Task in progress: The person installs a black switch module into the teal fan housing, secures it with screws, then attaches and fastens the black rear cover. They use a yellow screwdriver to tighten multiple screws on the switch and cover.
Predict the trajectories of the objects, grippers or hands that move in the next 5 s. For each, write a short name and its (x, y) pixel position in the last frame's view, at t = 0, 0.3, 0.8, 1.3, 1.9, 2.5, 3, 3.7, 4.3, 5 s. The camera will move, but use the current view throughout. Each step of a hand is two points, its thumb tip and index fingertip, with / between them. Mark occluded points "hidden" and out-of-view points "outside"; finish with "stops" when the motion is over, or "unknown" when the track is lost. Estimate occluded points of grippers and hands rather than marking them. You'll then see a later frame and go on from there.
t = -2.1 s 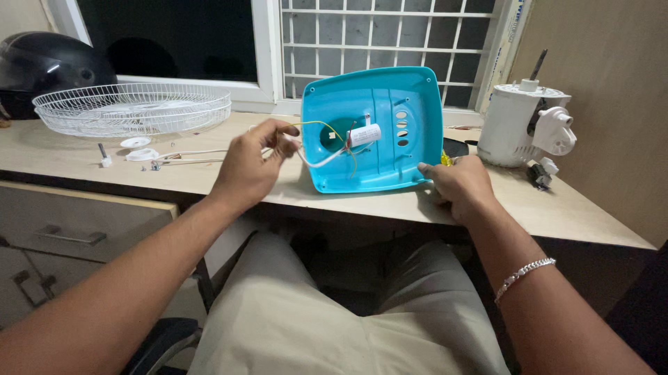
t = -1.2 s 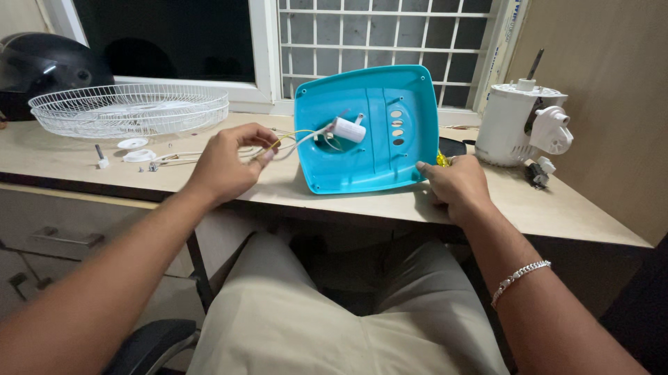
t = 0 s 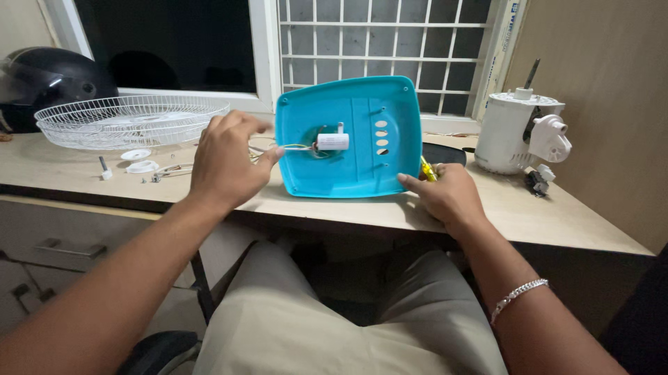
teal fan housing: (349, 138) (330, 137) (325, 137) (328, 138) (327, 139) (345, 137) (344, 136) (329, 134) stops
yellow screwdriver: (426, 168) (410, 174) (419, 161) (415, 168) (424, 155) (413, 163) (413, 163) (399, 171) (528, 158) (538, 163)
black switch module: (539, 181) (539, 181) (539, 181) (539, 181) (539, 181) (539, 181) (539, 181) (539, 181) (527, 177) (515, 172)
white and yellow wires: (269, 151) (283, 167) (268, 180) (258, 157) (264, 149) (276, 149) (267, 148) (250, 150) stops
left hand: (281, 151)/(270, 130) (284, 172)/(266, 159) (282, 187)/(252, 166) (267, 159)/(249, 142) (262, 147)/(262, 165) (278, 156)/(270, 146) (266, 156)/(266, 154) (196, 117)/(186, 125) (380, 192)/(368, 185) (362, 180)/(358, 169)
right hand: (399, 179)/(416, 189) (379, 184)/(408, 195) (408, 167)/(409, 176) (411, 179)/(422, 174) (409, 157)/(415, 175) (400, 172)/(414, 182) (399, 170)/(413, 179) (384, 180)/(396, 178) (517, 168)/(529, 178) (509, 182)/(519, 185)

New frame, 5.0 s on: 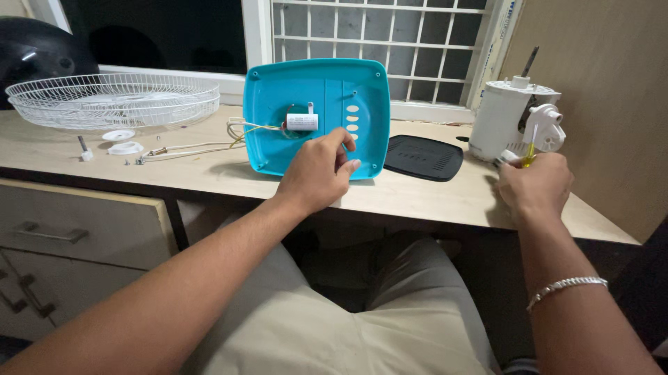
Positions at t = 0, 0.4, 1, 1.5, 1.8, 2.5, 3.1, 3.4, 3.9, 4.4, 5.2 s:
yellow screwdriver: (530, 152) (457, 123) (412, 92) (392, 96) (395, 95) (390, 101) (387, 107) (384, 107) (375, 107) (407, 102) (460, 149)
black switch module: (507, 160) (390, 134) (365, 120) (356, 122) stops
left hand: (353, 166)/(349, 154) (377, 157)/(368, 124) (355, 131)/(351, 134) (349, 135)/(349, 139) (348, 133)/(349, 135) (349, 136)/(349, 139) (351, 138)/(351, 142) (350, 136)/(348, 139) (351, 78)/(340, 43) (355, 121)/(341, 63) (356, 123)/(341, 64)
right hand: (501, 171)/(510, 174) (420, 133)/(412, 132) (374, 111)/(374, 91) (365, 119)/(361, 96) (362, 117)/(361, 95) (364, 120)/(360, 95) (364, 125)/(362, 97) (363, 128)/(364, 98) (361, 133)/(360, 95) (385, 111)/(383, 89) (437, 148)/(426, 158)

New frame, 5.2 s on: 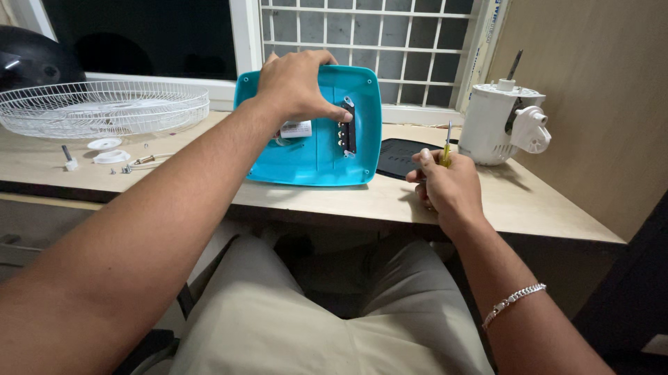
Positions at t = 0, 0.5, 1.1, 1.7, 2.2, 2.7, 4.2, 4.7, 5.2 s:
yellow screwdriver: (447, 151) (382, 140) (379, 136) (381, 138) (384, 142) (386, 143) (381, 145) (375, 143) (382, 142)
left hand: (345, 127)/(328, 69) (343, 125)/(330, 69) (344, 126)/(331, 70) (333, 127)/(339, 67) (324, 125)/(341, 69) (323, 125)/(340, 69) (327, 140)/(339, 68) stops
right hand: (424, 151)/(414, 161) (364, 150)/(360, 157) (354, 149)/(357, 160) (355, 142)/(359, 166) (356, 142)/(357, 163) (357, 142)/(354, 158) (354, 145)/(352, 159) (354, 147)/(356, 167) (354, 145)/(352, 160)

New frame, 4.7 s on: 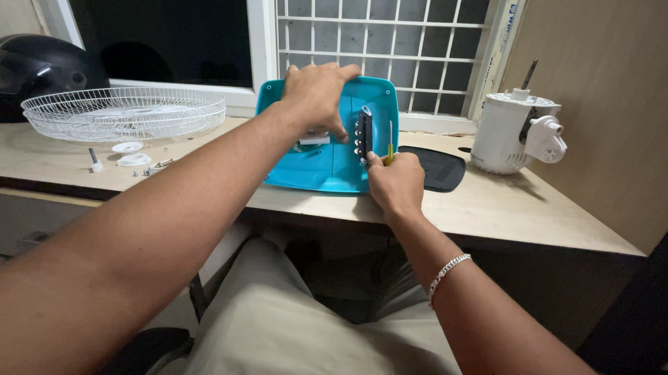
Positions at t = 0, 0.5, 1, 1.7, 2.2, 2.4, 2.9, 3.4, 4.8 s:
yellow screwdriver: (390, 150) (398, 149) (392, 153) (378, 150) (369, 145) (369, 144) (369, 147) (389, 149) (386, 148)
left hand: (341, 147)/(357, 77) (341, 146)/(358, 75) (338, 146)/(354, 76) (339, 145)/(352, 78) (342, 145)/(349, 83) (342, 144)/(350, 79) (341, 143)/(349, 80) (342, 142)/(345, 80) (357, 167)/(357, 157)
right hand: (369, 153)/(371, 173) (370, 151)/(367, 166) (365, 152)/(362, 168) (351, 156)/(372, 158) (357, 154)/(369, 151) (357, 152)/(368, 148) (355, 154)/(368, 151) (371, 160)/(372, 154) (368, 150)/(373, 164)

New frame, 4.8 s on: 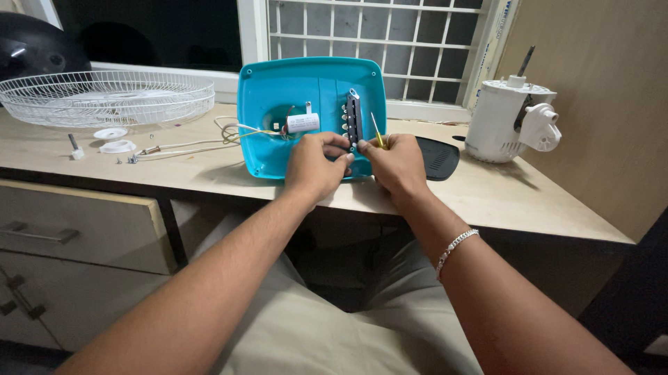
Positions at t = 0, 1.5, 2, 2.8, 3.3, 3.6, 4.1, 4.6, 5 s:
yellow screwdriver: (379, 138) (371, 139) (366, 133) (385, 130) (394, 124) (388, 120) (371, 118) (375, 115) (371, 113)
black switch module: (353, 120) (350, 120) (351, 116) (362, 119) (372, 121) (355, 117) stops
left hand: (350, 157)/(349, 146) (348, 152)/(345, 149) (353, 150)/(344, 145) (349, 151)/(347, 149) (351, 119)/(357, 139) (359, 131)/(357, 146) (361, 151)/(354, 150) (354, 157)/(347, 149) (357, 150)/(350, 153)
right hand: (361, 140)/(365, 154) (357, 143)/(359, 154) (346, 128)/(365, 125) (364, 131)/(370, 108) (374, 133)/(371, 105) (368, 130)/(386, 83) (350, 126)/(370, 96) (352, 120)/(365, 112) (350, 119)/(364, 114)

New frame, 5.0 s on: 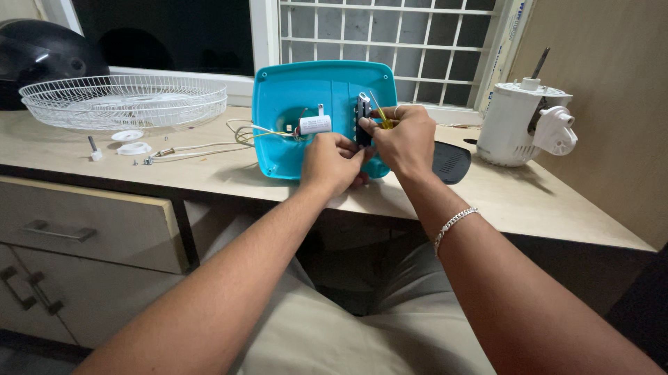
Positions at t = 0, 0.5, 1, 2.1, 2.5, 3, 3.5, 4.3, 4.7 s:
yellow screwdriver: (382, 116) (386, 114) (386, 115) (385, 138) (324, 165) (322, 165) (324, 166) (376, 146) (400, 145)
small metal screw: hidden hidden hidden hidden hidden hidden (150, 161) (321, 111) (378, 126)
left hand: (367, 152)/(360, 156) (361, 158)/(359, 152) (367, 151)/(361, 154) (292, 78)/(288, 93) (129, 151)/(128, 138) (138, 163)/(135, 152) (151, 165)/(144, 160) (322, 113)/(322, 109) (376, 129)/(373, 119)
right hand: (361, 122)/(375, 117) (363, 119)/(374, 119) (364, 116)/(378, 116) (362, 136)/(362, 146) (303, 166)/(309, 178) (302, 174)/(311, 185) (303, 175)/(312, 184) (351, 141)/(345, 145) (389, 133)/(379, 139)

